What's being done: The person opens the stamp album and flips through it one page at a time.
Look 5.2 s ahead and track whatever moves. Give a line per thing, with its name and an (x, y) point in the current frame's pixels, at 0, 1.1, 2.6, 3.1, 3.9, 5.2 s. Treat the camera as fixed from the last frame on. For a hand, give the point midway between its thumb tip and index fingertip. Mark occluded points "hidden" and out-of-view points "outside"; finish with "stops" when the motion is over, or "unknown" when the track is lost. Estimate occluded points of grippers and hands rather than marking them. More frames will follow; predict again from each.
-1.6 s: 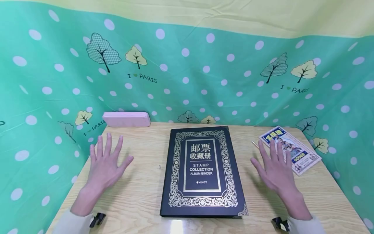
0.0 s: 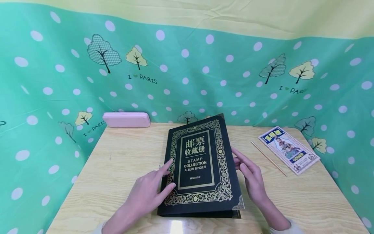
black stamp album binder: (199, 166) (193, 163) (158, 170) (160, 173) stops
left hand: (171, 173) (227, 181) (79, 153) (95, 176) (120, 179) (171, 192)
right hand: (236, 156) (224, 155) (210, 182) stops

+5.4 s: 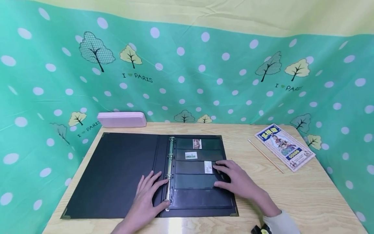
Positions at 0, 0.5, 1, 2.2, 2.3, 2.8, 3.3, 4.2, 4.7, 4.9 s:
album page with three pale stamps: (200, 172) (200, 172) (200, 172) (200, 171) (200, 171) (200, 170) (200, 169) (199, 167) (196, 164) (193, 164)
left hand: (167, 193) (167, 193) (167, 194) (167, 194) (168, 194) (167, 194) (167, 194) (167, 194) (174, 190) (178, 182)
right hand: (212, 175) (216, 150) (216, 149) (214, 149) (215, 149) (217, 146) (220, 141) stops

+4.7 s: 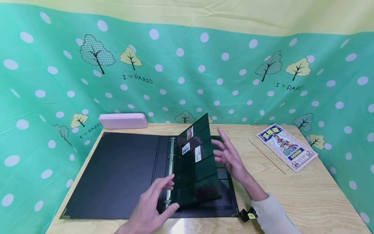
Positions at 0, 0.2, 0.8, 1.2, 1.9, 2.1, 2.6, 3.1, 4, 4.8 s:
album page with three pale stamps: (196, 164) (192, 164) (187, 160) (184, 159) (177, 160) (171, 160) (165, 163) (160, 162) (146, 164) (134, 169)
left hand: (174, 191) (178, 183) (188, 171) (192, 174) (173, 166) (168, 166) (159, 167) (151, 163) (124, 161) (106, 166)
right hand: (219, 138) (218, 140) (214, 149) (211, 154) (205, 157) (203, 150) (208, 150) (209, 155) stops

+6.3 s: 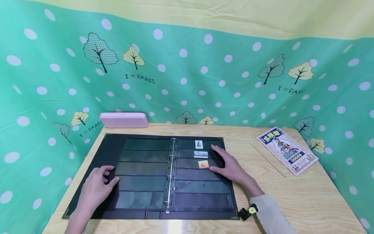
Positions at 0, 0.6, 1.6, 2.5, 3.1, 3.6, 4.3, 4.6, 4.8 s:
left hand: (112, 175) (144, 177) (169, 201) (168, 200) (156, 185) stops
right hand: (209, 157) (209, 157) (209, 157) (214, 154) (214, 155) (212, 154) (212, 151) (217, 146) (218, 146)

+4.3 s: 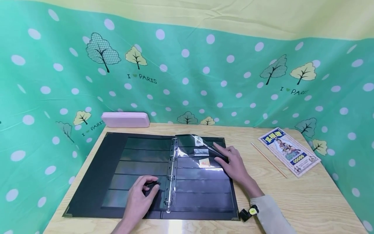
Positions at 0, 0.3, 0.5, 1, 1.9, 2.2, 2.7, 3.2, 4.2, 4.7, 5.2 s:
album page with white, grey and orange stamps: (202, 173) (203, 172) (203, 171) (202, 171) (198, 170) (197, 170) (191, 169) (182, 169) (158, 164) (149, 163) (138, 165)
left hand: (155, 184) (155, 184) (155, 185) (156, 185) (168, 179) (186, 180) (194, 160) (183, 157) (146, 141) (136, 136) (113, 146)
right hand: (214, 151) (219, 147) (220, 147) (224, 144) (211, 149) (208, 151) (208, 153) (212, 146) (208, 165) stops

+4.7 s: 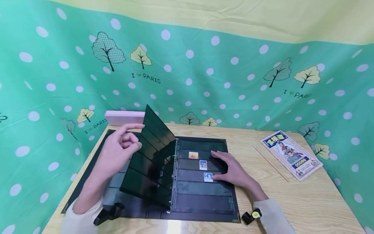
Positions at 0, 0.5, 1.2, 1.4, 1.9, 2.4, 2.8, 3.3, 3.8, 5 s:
album page with white, grey and orange stamps: (152, 162) (140, 164) (141, 170) stops
left hand: (139, 135) (116, 145) (113, 162) (114, 164) (120, 160) (159, 169) (170, 180) stops

